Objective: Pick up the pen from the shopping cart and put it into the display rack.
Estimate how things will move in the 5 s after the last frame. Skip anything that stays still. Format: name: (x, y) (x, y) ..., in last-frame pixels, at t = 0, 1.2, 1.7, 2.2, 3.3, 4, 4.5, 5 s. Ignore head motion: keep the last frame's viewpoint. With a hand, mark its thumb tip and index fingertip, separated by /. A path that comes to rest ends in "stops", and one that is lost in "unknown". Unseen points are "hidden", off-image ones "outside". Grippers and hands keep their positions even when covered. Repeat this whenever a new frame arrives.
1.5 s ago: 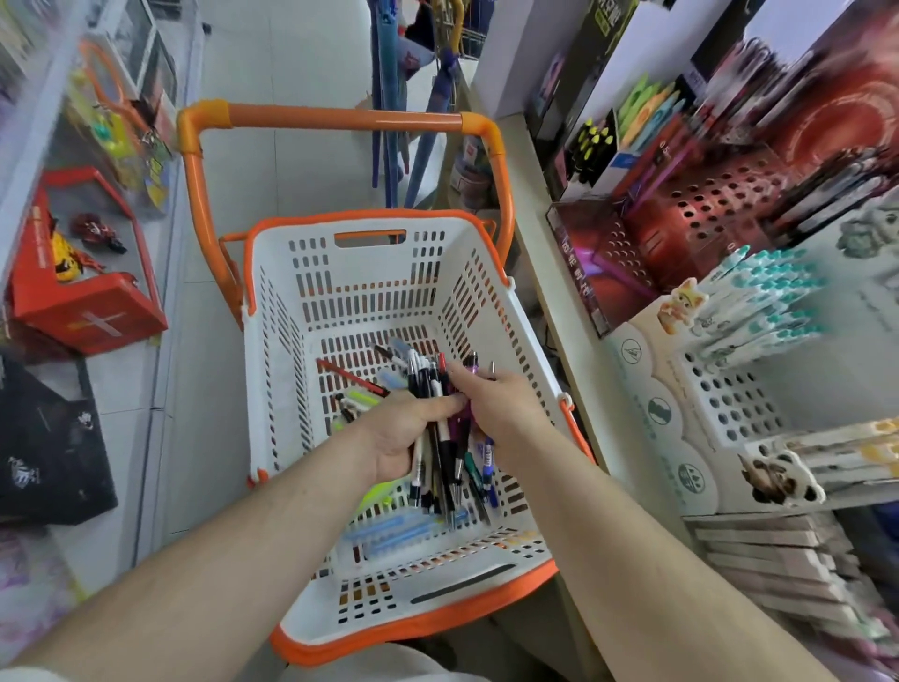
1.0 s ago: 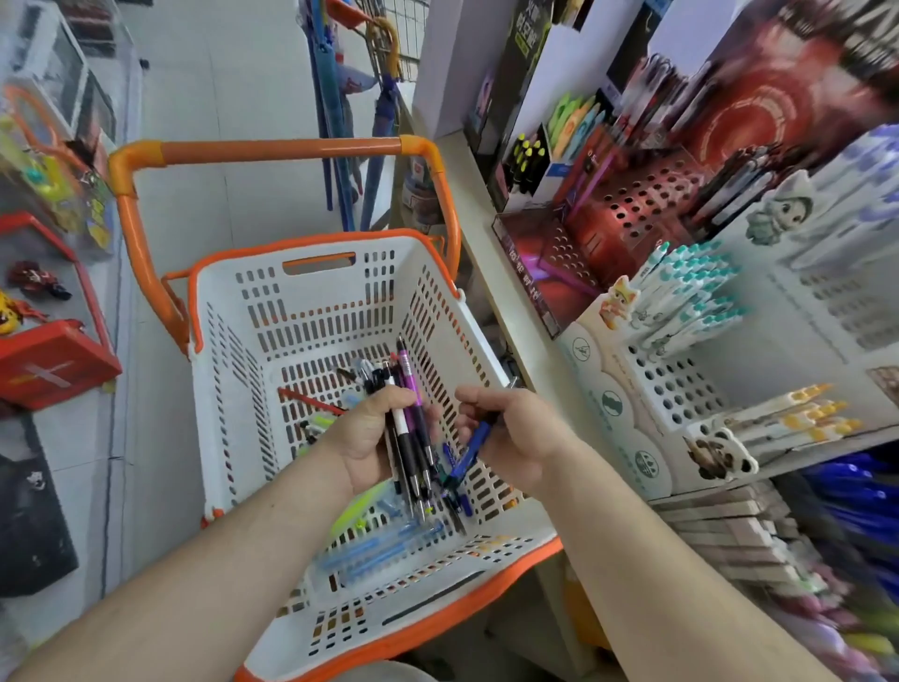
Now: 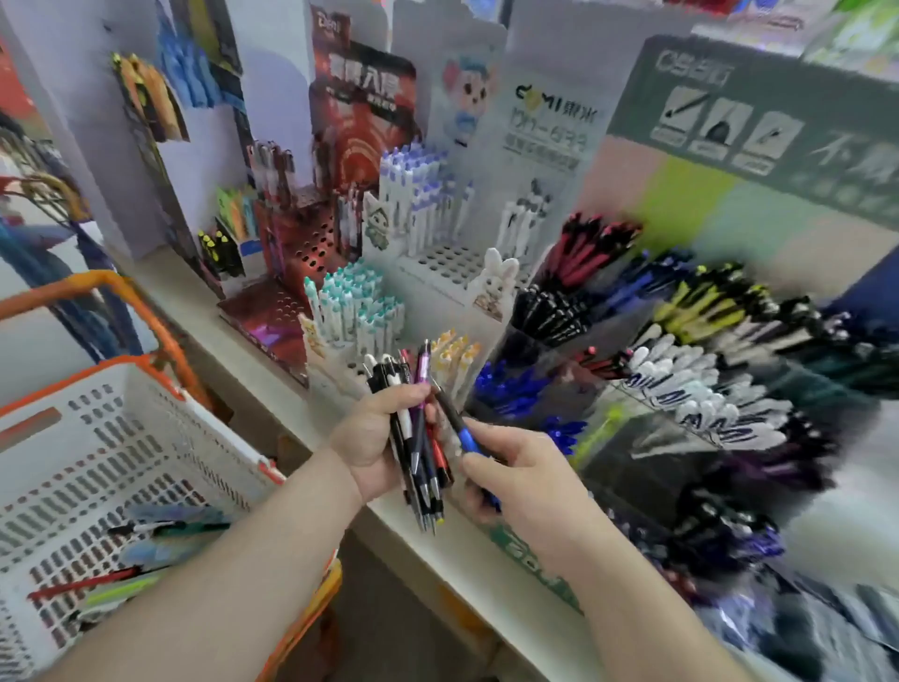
bunch of assorted pens: (413, 439) (510, 346) (540, 295) (536, 300) (604, 400) (749, 422) (715, 432) (721, 457)
blue pen with black grip: (461, 433) (607, 336) (709, 215) (622, 273) hidden hidden hidden hidden
purple pen with black grip: (421, 401) (527, 325) (561, 274) (559, 280) (752, 375) (838, 431) (890, 452) (768, 450)
second purple pen with black grip: hidden hidden hidden hidden hidden (769, 426) (755, 445) (743, 462)
orange-red pen: (435, 447) (535, 370) (566, 320) (560, 329) (628, 409) (785, 441) (745, 442) (754, 487)
left hand: (433, 393)/(438, 400) (551, 317)/(549, 311) (574, 261)/(584, 265) (575, 272)/(584, 270) (663, 373)/(663, 357) (841, 398)/(800, 369) (784, 394)/(759, 367) (784, 435)/(782, 413)
right hand: (463, 460)/(428, 448) (694, 343)/(675, 330) (790, 168)/(784, 158) (648, 246)/(644, 257) (859, 353)/(877, 343) outside outside (798, 430)/(812, 388)

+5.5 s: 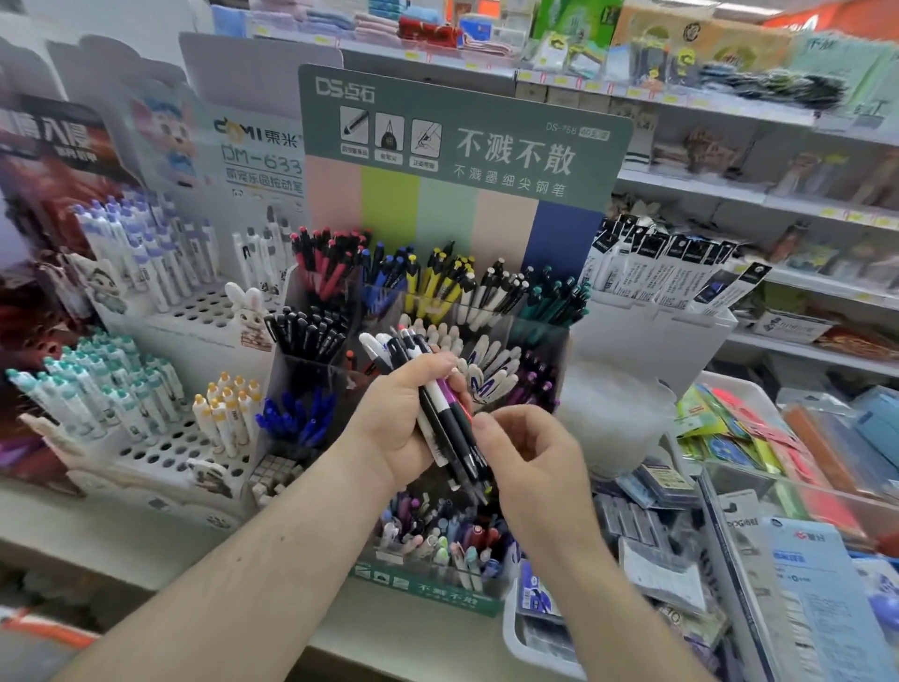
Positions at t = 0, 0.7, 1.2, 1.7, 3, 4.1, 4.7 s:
bunch of assorted pens: (435, 411) (463, 451) (422, 448) (433, 425) (433, 440) (419, 458) (342, 424)
second purple pen with black grip: (452, 408) (490, 436) (548, 403) (510, 401) (517, 401) hidden hidden
orange-red pen: (465, 422) (489, 471) (445, 448) (452, 413) (456, 440) (505, 420) (423, 415)
white pen with black grip: hidden hidden hidden hidden hidden (431, 453) (353, 423)
left hand: (458, 356)/(463, 363) (515, 436)/(518, 428) (477, 423)/(460, 403) (475, 381)/(460, 377) (487, 415)/(470, 396) (467, 444)/(476, 444) (385, 387)/(388, 394)
right hand: (475, 410)/(476, 428) (498, 378)/(502, 355) (599, 361)/(606, 359) (552, 415)/(549, 412) (518, 367)/(529, 362) (547, 359)/(518, 359) (451, 439)/(440, 432)

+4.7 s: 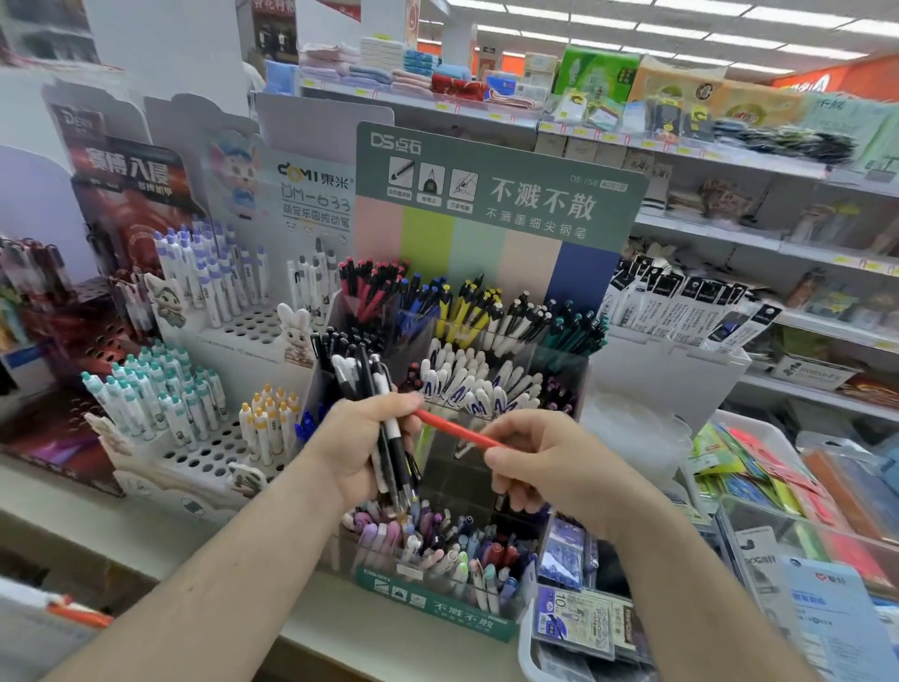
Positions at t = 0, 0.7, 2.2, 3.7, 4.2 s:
bunch of assorted pens: (382, 433) (310, 426) (383, 477) (430, 405) (438, 405)
orange-red pen: (457, 429) (440, 345) hidden hidden hidden
white pen with black grip: (392, 433) (319, 429) (483, 432) (515, 310) (524, 311)
yellow pen with black grip: hidden (340, 451) (397, 492) (445, 418) (454, 418)
left hand: (422, 402)/(424, 408) (341, 373)/(345, 380) (435, 453)/(415, 438) (460, 375)/(445, 360) (468, 377)/(452, 362)
right hand: (482, 452)/(471, 445) (512, 319)/(513, 309) (522, 393)/(523, 400) (529, 278)/(535, 266) (535, 275)/(539, 269)

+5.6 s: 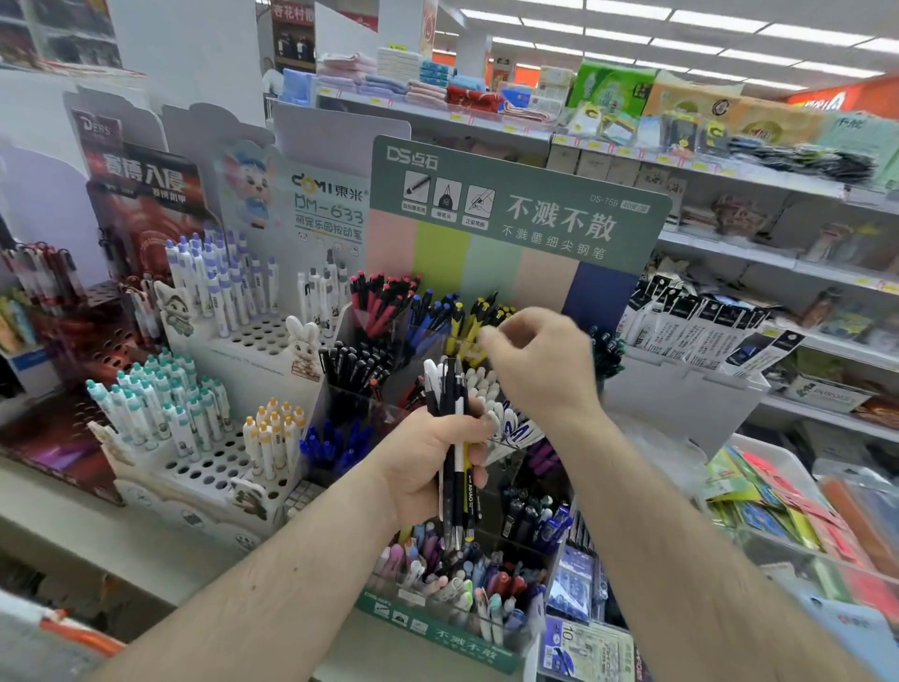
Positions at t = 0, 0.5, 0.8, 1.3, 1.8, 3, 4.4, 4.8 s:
bunch of assorted pens: (452, 447) (426, 478) (375, 482) (314, 466) (272, 427) (325, 361) (359, 379) (360, 380)
slim black pen: hidden (441, 459) (457, 419) (452, 345) (359, 353) hidden hidden hidden
yellow pen with black grip: (461, 461) (437, 507) (388, 496) (330, 479) (287, 441) (388, 327) (478, 305) (486, 309)
left hand: (503, 432)/(490, 415) (485, 436)/(480, 453) (419, 424)/(418, 434) (345, 408)/(342, 409) (310, 377)/(306, 395) (356, 315)/(351, 321) (401, 346)/(392, 346) (404, 347)/(395, 348)
right hand: (484, 326)/(492, 335) (460, 396)/(459, 399) (523, 391)/(520, 377) (519, 335)/(525, 324) (373, 315)/(371, 310) (434, 335)/(426, 319) (505, 273)/(503, 262) (509, 278)/(508, 267)

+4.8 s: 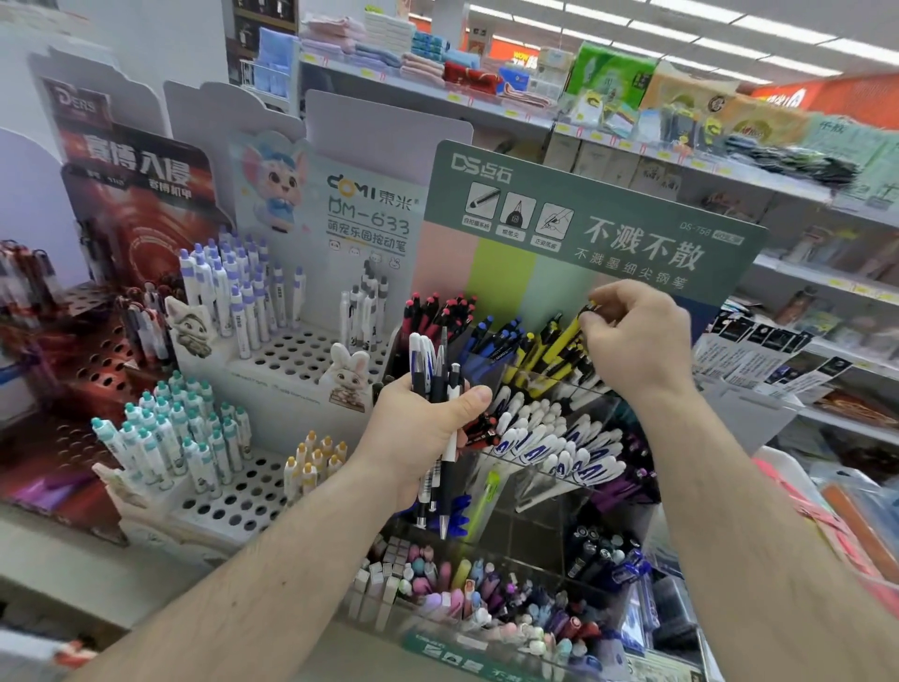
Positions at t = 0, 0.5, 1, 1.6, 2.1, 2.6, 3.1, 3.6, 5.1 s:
bunch of assorted pens: (435, 426) (441, 425) (445, 440) (500, 422) (502, 424) (507, 442) (442, 447) (378, 448) (321, 408)
yellow pen with black grip: (560, 342) (538, 364) hidden hidden hidden hidden hidden hidden hidden
second white pen with black grip: hidden hidden (506, 417) (645, 367) (615, 364) hidden hidden hidden hidden
second black pen: hidden hidden hidden hidden hidden (529, 447) (571, 474) (452, 431) hidden
left hand: (485, 390)/(472, 390) (501, 405)/(470, 402) (507, 422)/(491, 427) (536, 376)/(541, 381) (533, 368)/(540, 394) (558, 407)/(559, 422) (481, 400)/(480, 430) (426, 411)/(430, 419) (331, 348)/(351, 378)
right hand: (590, 311)/(586, 297) (550, 341)/(544, 328) (530, 383)/(530, 384) (722, 354)/(736, 356) (632, 337)/(644, 323) (591, 349)/(594, 367) (531, 376)/(527, 400) (445, 430)/(432, 449) (325, 469)/(363, 468)

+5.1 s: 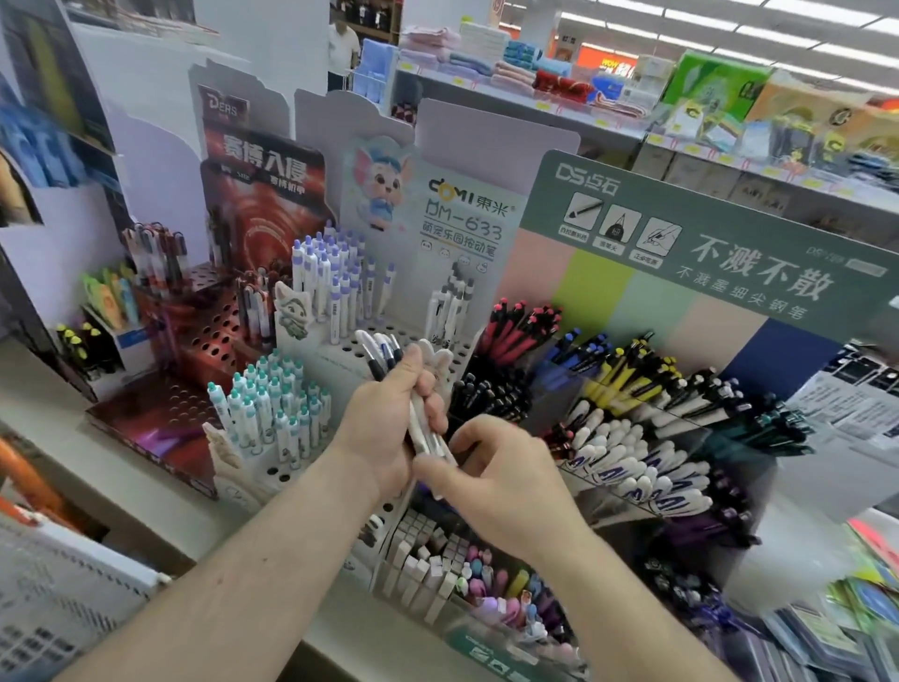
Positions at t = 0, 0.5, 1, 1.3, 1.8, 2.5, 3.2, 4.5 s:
bunch of assorted pens: (407, 398) (455, 388) (521, 413) (592, 446) (598, 449) (755, 368) (724, 324) (633, 356)
third white pen with black grip: (426, 426) (484, 405) (609, 406) (696, 419) (755, 399) (853, 439) (701, 401) hidden
left hand: (420, 343)/(439, 373) (473, 337)/(483, 367) (549, 345)/(556, 365) (638, 383)/(642, 399) (634, 399)/(644, 409) (753, 400)/(759, 393) (711, 356)/(718, 349) (677, 311)/(653, 348)
right hand: (410, 457)/(441, 461) (515, 445)/(509, 423) (674, 435)/(661, 434) (798, 432)/(802, 428) (825, 370)/(832, 368) outside (724, 374)/(716, 369) (771, 432)/(794, 425)

